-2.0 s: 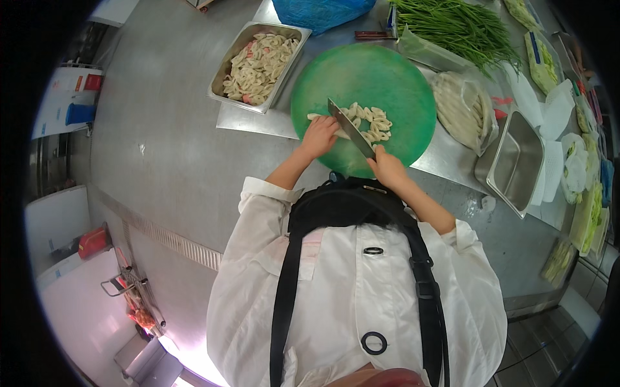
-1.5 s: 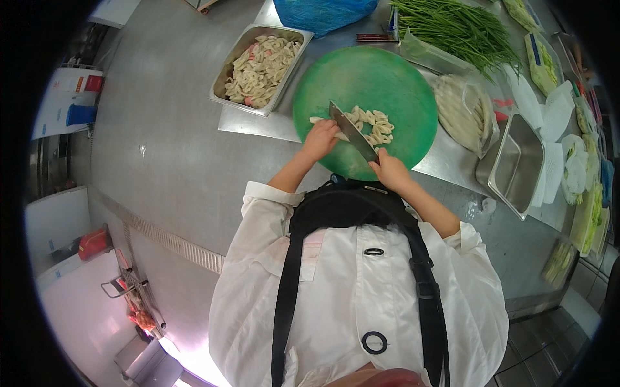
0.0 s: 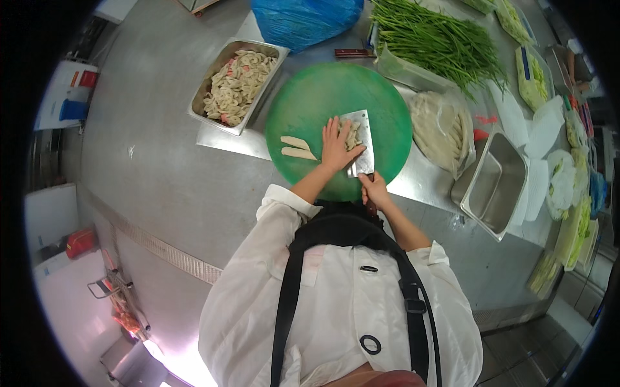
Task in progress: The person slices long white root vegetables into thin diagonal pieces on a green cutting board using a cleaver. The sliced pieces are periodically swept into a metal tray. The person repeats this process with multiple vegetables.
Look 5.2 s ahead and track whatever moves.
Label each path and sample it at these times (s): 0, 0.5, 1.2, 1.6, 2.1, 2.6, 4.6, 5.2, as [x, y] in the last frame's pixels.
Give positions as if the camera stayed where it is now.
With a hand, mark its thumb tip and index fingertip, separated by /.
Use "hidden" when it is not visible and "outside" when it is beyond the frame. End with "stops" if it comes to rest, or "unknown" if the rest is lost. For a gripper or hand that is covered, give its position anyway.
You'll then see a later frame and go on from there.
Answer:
cleaver with wooden handle: [361, 153] [291, 111] [369, 132] [364, 150] [352, 156] [344, 153] [347, 142] [350, 153]
short white vegetable sticks: [297, 148] [297, 148] [306, 151] [330, 154] [330, 152] [331, 154] [319, 148] [330, 148]
pile of white vegetable slices: [350, 135] [262, 83] hidden hidden hidden hidden hidden hidden
left hand: [362, 148]/[348, 120] [277, 84]/[256, 76] [300, 151]/[311, 138] [322, 152]/[330, 142] [324, 155]/[326, 147] [325, 156]/[327, 149] [315, 142]/[316, 138] [329, 144]/[329, 143]
right hand: [360, 174]/[364, 178] [293, 133]/[304, 135] [368, 154]/[376, 159] [370, 175]/[379, 177] [366, 182]/[376, 177] [357, 179]/[368, 174] [362, 168]/[371, 163] [363, 179]/[374, 175]

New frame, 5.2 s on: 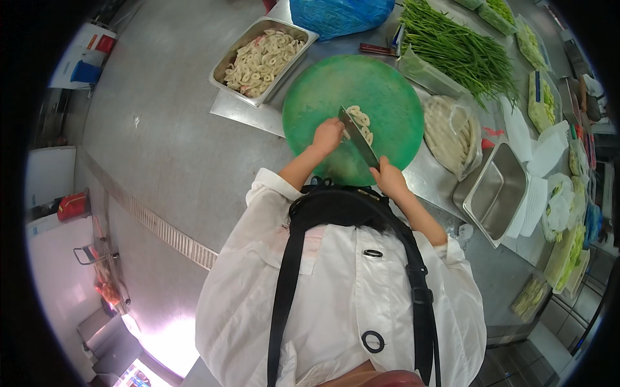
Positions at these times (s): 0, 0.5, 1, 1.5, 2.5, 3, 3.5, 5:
cleaver with wooden handle: [360, 141] [359, 142] [356, 131] [357, 149] [345, 133] [334, 130] [331, 139] [357, 133]
short white vegetable sticks: [342, 134] [341, 135] [332, 137] [332, 138] [328, 136] [324, 135] [320, 137] hidden
pile of white vegetable slices: [360, 123] [360, 123] [360, 123] [360, 123] [360, 123] [360, 123] [360, 123] [350, 114]
left hand: [341, 131]/[341, 130] [339, 130]/[338, 130] [326, 136]/[327, 131] [328, 140]/[331, 136] [323, 139]/[325, 136] [320, 137]/[321, 135] [319, 137]/[319, 136] [362, 125]/[350, 106]
right hand: [371, 168]/[381, 166] [370, 169]/[380, 166] [369, 159]/[379, 157] [375, 174]/[384, 169] [357, 157]/[366, 152] [347, 154]/[357, 149] [348, 162]/[358, 156] [352, 157]/[357, 162]

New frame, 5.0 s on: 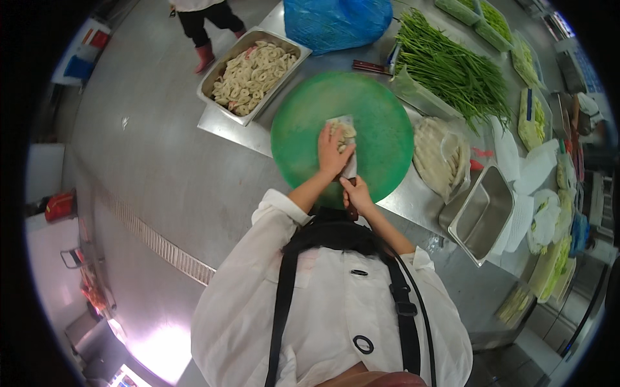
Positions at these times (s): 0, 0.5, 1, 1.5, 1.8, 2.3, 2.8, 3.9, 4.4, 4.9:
cleaver with wooden handle: [347, 155] [287, 100] [360, 138] stops
pile of white vegetable slices: [341, 136] [244, 76] hidden hidden hidden hidden hidden hidden hidden hidden
clear plastic bag of white vegetables: [442, 157] [442, 157] [442, 157] [442, 157] [432, 145] [437, 149] [431, 144] [435, 147] [433, 147] [441, 145]
left hand: [352, 146]/[340, 126] [249, 68]/[246, 64] [256, 73]/[256, 74] [304, 133]/[306, 130] [300, 152]/[300, 150] [316, 159]/[316, 156] [309, 160]/[309, 157] [315, 159]/[317, 156] [309, 161]/[311, 158] [318, 158]/[319, 157]
right hand: [341, 178]/[345, 183] [294, 128]/[304, 131] [365, 171]/[374, 164] [450, 161]/[453, 158] [424, 172]/[426, 162] [425, 176]/[435, 161] [418, 171]/[426, 160] [422, 174]/[427, 168] [423, 174]/[424, 168] [430, 174]/[437, 167]

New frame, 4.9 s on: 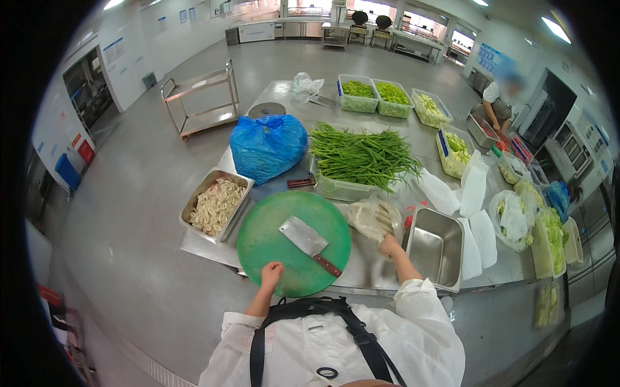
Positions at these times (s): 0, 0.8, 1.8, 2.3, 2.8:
cleaver with wooden handle: [308, 241] [308, 241] [307, 238] [320, 251] [323, 252]
bunch of three long white vegetables: hidden [329, 222] [278, 259] stops
left hand: [281, 266]/[282, 265] [301, 241]/[306, 239] [280, 271]/[285, 259] [277, 271]/[279, 266] [289, 271]/[293, 263]
right hand: [377, 246]/[382, 238] [331, 243]/[333, 230] [328, 270]/[326, 253] [335, 275]/[338, 268] [334, 276]/[337, 269]

